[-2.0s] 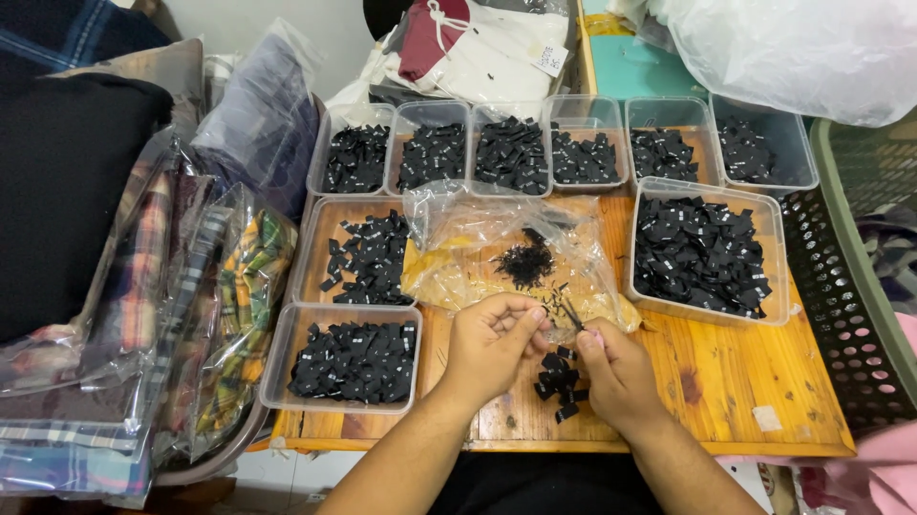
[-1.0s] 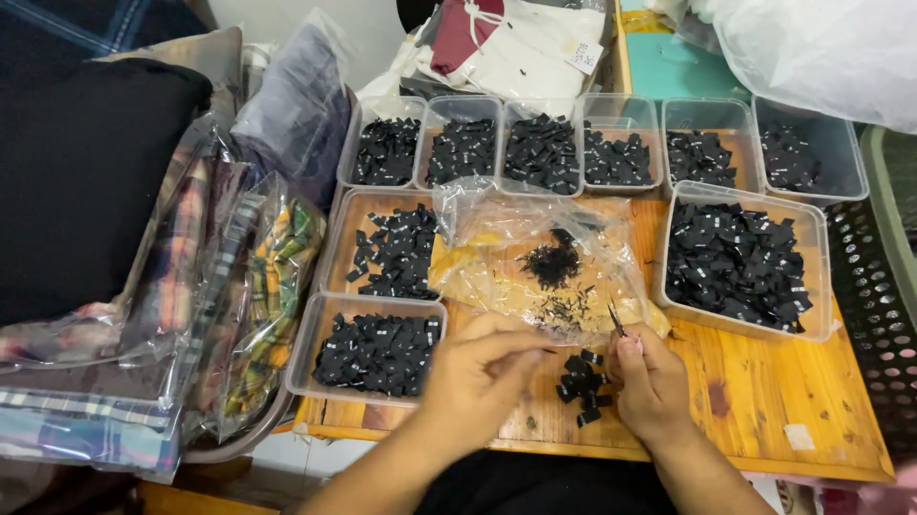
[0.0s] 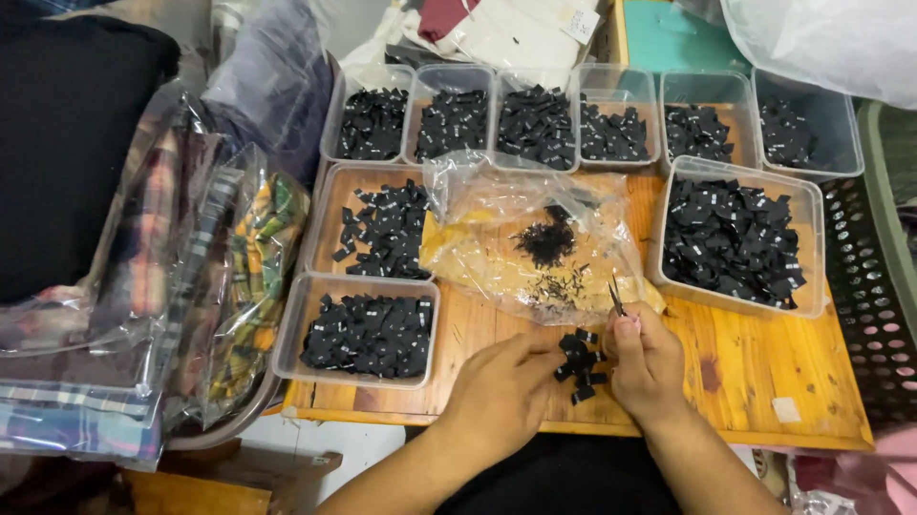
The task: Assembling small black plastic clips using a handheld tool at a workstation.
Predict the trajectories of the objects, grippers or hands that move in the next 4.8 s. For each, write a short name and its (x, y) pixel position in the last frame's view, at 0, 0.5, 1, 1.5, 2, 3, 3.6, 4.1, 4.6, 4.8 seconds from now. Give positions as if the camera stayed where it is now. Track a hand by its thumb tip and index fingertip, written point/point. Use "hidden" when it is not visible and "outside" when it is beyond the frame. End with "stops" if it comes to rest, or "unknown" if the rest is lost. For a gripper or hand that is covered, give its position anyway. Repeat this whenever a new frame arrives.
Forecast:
pink-handled thread snips: (620, 309) (616, 311) (616, 309) (618, 307) (615, 292) (597, 301) (589, 300) stops
small black tag: hidden hidden hidden (566, 370) (590, 278) (570, 272) (571, 274) (578, 281) stops
left hand: (543, 380)/(564, 356) (573, 374)/(584, 353) (563, 361)/(574, 354) (564, 368)/(569, 362) (578, 288)/(582, 285) (564, 278)/(576, 263) (564, 278)/(570, 276) (572, 287)/(576, 284) stops
right hand: (627, 319)/(612, 344) (622, 319)/(609, 337) (621, 320)/(609, 340) (624, 318)/(608, 337) (630, 302)/(603, 322) (606, 310)/(597, 338) (599, 315)/(589, 332) stops

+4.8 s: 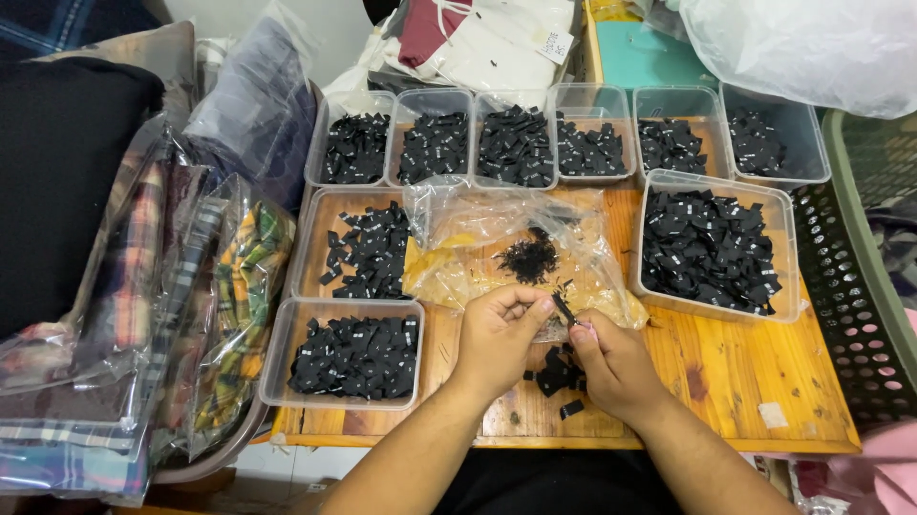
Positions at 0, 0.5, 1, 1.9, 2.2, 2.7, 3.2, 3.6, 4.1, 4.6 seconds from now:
small black tag: (556, 298) (555, 299) (555, 299) (548, 296) (552, 307) (546, 321) (558, 303) (548, 294) (552, 296) (555, 307)
left hand: (550, 301)/(555, 302) (550, 301)/(554, 302) (551, 302)/(554, 302) (554, 306)/(553, 290) (563, 316)/(562, 303) (559, 320)/(556, 316) (561, 313)/(562, 299) (545, 300)/(553, 296) (546, 303)/(551, 295) (553, 311)/(556, 308)

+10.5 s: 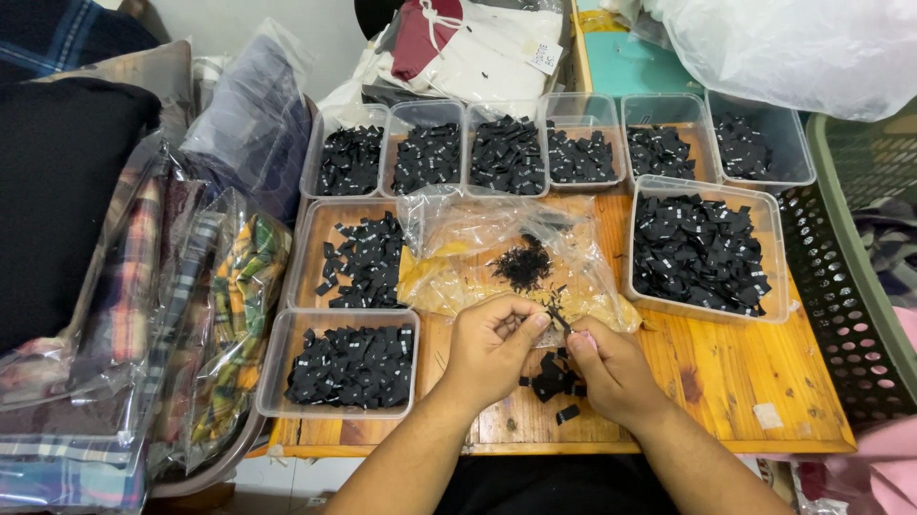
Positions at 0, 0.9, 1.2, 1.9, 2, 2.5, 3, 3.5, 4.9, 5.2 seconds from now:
pink-handled thread snips: (567, 329) (571, 326) (573, 322) (570, 322) (570, 322) (570, 324) (571, 325) (572, 325) (723, 266) (824, 146)
small black tag: (550, 313) (546, 309) (535, 299) (531, 295) (531, 294) (529, 289) (529, 287) (530, 288) hidden hidden
left hand: (547, 317)/(547, 320) (542, 314)/(545, 312) (528, 303)/(544, 291) (505, 293)/(531, 287) (505, 292)/(531, 285) (500, 288)/(529, 276) (502, 290)/(528, 278) (515, 293)/(530, 279) (554, 327)/(560, 305) (553, 327)/(560, 307)
right hand: (576, 335)/(574, 361) (576, 335)/(571, 356) (580, 334)/(576, 356) (578, 335)/(573, 355) (577, 335)/(573, 354) (577, 336)/(571, 354) (578, 335)/(576, 355) (579, 336)/(574, 354) (692, 256)/(707, 250) (797, 144)/(807, 175)

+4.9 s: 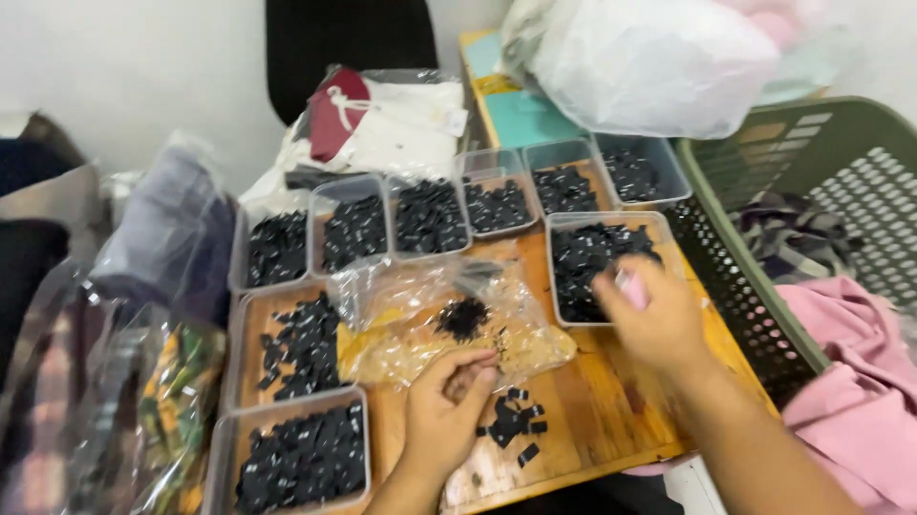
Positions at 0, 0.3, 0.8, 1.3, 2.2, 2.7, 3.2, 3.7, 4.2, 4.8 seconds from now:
pink-handled thread snips: (629, 286) (682, 172) (660, 178) (673, 189) (539, 355) (536, 358) (532, 363) (522, 370) (519, 376) (517, 381)
small black tag: hidden hidden hidden hidden (495, 423) (490, 417) (488, 370) (476, 359) (475, 358) (488, 368)
left hand: (493, 373)/(495, 351) (493, 374)/(496, 353) (495, 372)/(500, 352) (510, 381)/(515, 375) (494, 436)/(498, 413) (499, 415)/(495, 422) (504, 370)/(495, 370) (478, 369)/(478, 351) (475, 366)/(479, 363) (484, 373)/(485, 366)
right hand: (600, 282)/(614, 274) (662, 173)/(677, 197) (644, 186)/(667, 203) (640, 187)/(649, 208) (550, 364)/(553, 389) (547, 367)/(544, 392) (548, 369)/(526, 377) (534, 379)/(517, 389) (527, 382)/(514, 395) (522, 391)/(517, 402)

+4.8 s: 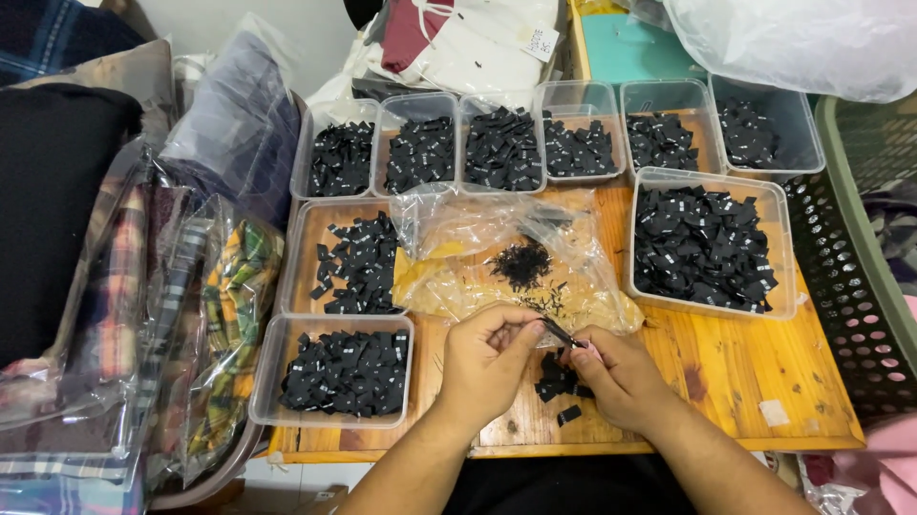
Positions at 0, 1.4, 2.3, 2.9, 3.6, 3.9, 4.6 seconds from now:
left hand: (541, 327)/(543, 320) (547, 335)/(547, 337) (544, 334)/(545, 331) (542, 332)/(544, 332) (541, 333)/(544, 330) (544, 337)/(546, 334) (547, 337)/(546, 342)
right hand: (575, 352)/(566, 362) (573, 354)/(582, 371) stops

